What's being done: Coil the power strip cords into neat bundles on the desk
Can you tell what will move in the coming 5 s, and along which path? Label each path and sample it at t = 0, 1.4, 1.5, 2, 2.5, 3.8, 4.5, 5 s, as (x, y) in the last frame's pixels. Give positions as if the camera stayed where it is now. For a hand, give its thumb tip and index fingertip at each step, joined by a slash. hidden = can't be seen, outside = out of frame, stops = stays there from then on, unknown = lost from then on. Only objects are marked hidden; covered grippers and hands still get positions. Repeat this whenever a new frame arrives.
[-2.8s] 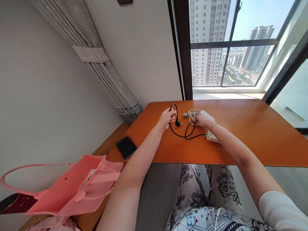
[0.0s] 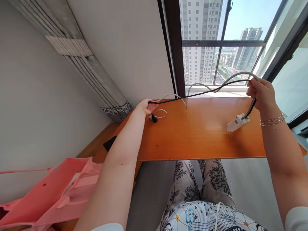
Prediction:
yellowish power strip with black cord: (239, 123) (234, 127) (230, 129) (222, 133) (220, 135) (219, 135) (220, 136) (211, 133)
white power strip with white cord: (234, 124) (224, 119) (218, 122) (205, 124) (204, 130) (206, 130) (205, 135) (202, 126)
left hand: (154, 99)/(152, 98) (137, 4)/(149, 21) outside/(155, 5) (195, 4)/(194, 22) (196, 70)/(192, 76) (184, 100)/(180, 100) (222, 128)/(220, 115) (196, 123)/(191, 123)
right hand: (248, 76)/(251, 86) (226, 68)/(230, 76) (215, 73)/(221, 77) (198, 74)/(217, 23) (203, 67)/(209, 68) (213, 71)/(222, 68) unknown

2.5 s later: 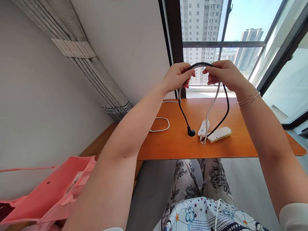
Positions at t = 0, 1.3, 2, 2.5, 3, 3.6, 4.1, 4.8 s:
yellowish power strip with black cord: (219, 134) (219, 135) (220, 135) (211, 132) (210, 131) (205, 130) (189, 131) (205, 131)
white power strip with white cord: (204, 129) (206, 130) (205, 134) (202, 125) (201, 124) (200, 121) (199, 127) (194, 113)
left hand: (196, 71)/(192, 76) (185, 100)/(180, 100) (222, 127)/(220, 115) (196, 122)/(191, 123) (192, 123)/(190, 124) (194, 109)/(188, 114) (193, 87)/(185, 99) (196, 82)/(192, 86)
right hand: (203, 68)/(209, 69) (212, 72)/(221, 69) unknown

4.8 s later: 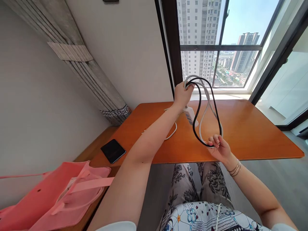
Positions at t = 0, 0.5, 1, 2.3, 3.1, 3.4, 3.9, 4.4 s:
yellowish power strip with black cord: (202, 134) (217, 134) (201, 145) hidden (203, 129) stops
white power strip with white cord: (191, 117) (199, 139) (176, 141) (184, 130) (192, 136) (192, 139) (192, 136) (194, 137)
left hand: (193, 85)/(189, 89) (205, 84)/(200, 99) (178, 90)/(181, 104) unknown

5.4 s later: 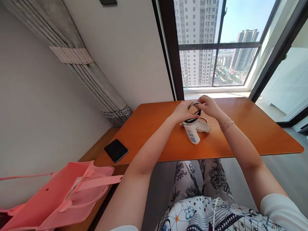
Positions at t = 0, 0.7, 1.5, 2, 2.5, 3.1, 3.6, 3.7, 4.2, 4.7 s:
yellowish power strip with black cord: (203, 126) (204, 125) (204, 119) (197, 120) (193, 136) (181, 127) (171, 137) (168, 137) (153, 132) (152, 129)
white power strip with white cord: (192, 133) (195, 131) (193, 121) (183, 122) (176, 134) (169, 127) (169, 125) (166, 125) (147, 125) (140, 125)
left hand: (199, 116)/(198, 103) (200, 117)/(197, 101) (198, 123)/(194, 117) (189, 120)/(185, 116) (181, 132)/(181, 128) (171, 120)/(171, 122) (174, 120)/(172, 121) (172, 120)/(170, 121) (155, 121)/(152, 122) (145, 120)/(141, 120)
right hand: (196, 104)/(200, 106) (192, 97)/(197, 99) (194, 76)/(196, 80) (205, 107)/(201, 106) (184, 129)/(182, 127) (185, 128)/(187, 129) (172, 134)/(174, 135) (170, 134)/(172, 135) (176, 149)/(174, 141) (202, 148)/(199, 144)

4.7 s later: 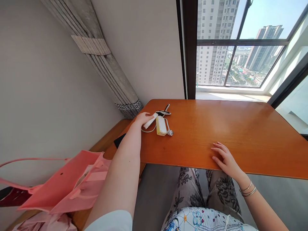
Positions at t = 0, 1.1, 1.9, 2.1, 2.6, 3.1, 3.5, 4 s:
yellowish power strip with black cord: (161, 126) (157, 124) (154, 125) (154, 125) (154, 125) (154, 125) (154, 125) (157, 124)
left hand: (155, 117)/(152, 116) (160, 128)/(157, 124) (169, 130)/(167, 131) (184, 131)/(184, 127) (199, 141)/(198, 134) (197, 142)/(197, 135) (173, 116)/(174, 112) (159, 113)/(162, 110)
right hand: (213, 156)/(210, 150) (215, 156)/(212, 152) (215, 156)/(212, 153) (216, 155)/(212, 152) (218, 151)/(216, 151) (218, 152)/(216, 150) (219, 153)/(217, 151) (219, 153)/(217, 153)

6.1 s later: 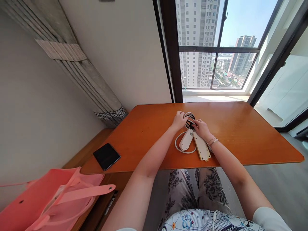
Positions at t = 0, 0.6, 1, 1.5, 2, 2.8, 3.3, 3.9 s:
yellowish power strip with black cord: (202, 146) (200, 139) (200, 139) (206, 129) (244, 84) (231, 106) (202, 130) (205, 135)
white power strip with white cord: (186, 140) (183, 136) (184, 136) (180, 130) (168, 130) (165, 136) (177, 131) (186, 126)
left hand: (187, 117)/(186, 118) (180, 120)/(179, 119) (184, 126)/(184, 121) (181, 130)/(181, 121) (169, 131)/(169, 123) (165, 135)/(169, 127) (177, 132)/(179, 121) (189, 130)/(182, 112)
right hand: (193, 124)/(190, 123) (198, 116)/(198, 119) (197, 131)/(205, 121) (204, 125)/(204, 123) (248, 79)/(239, 79) (230, 104)/(228, 98) (202, 135)/(202, 123) (187, 116)/(185, 116)

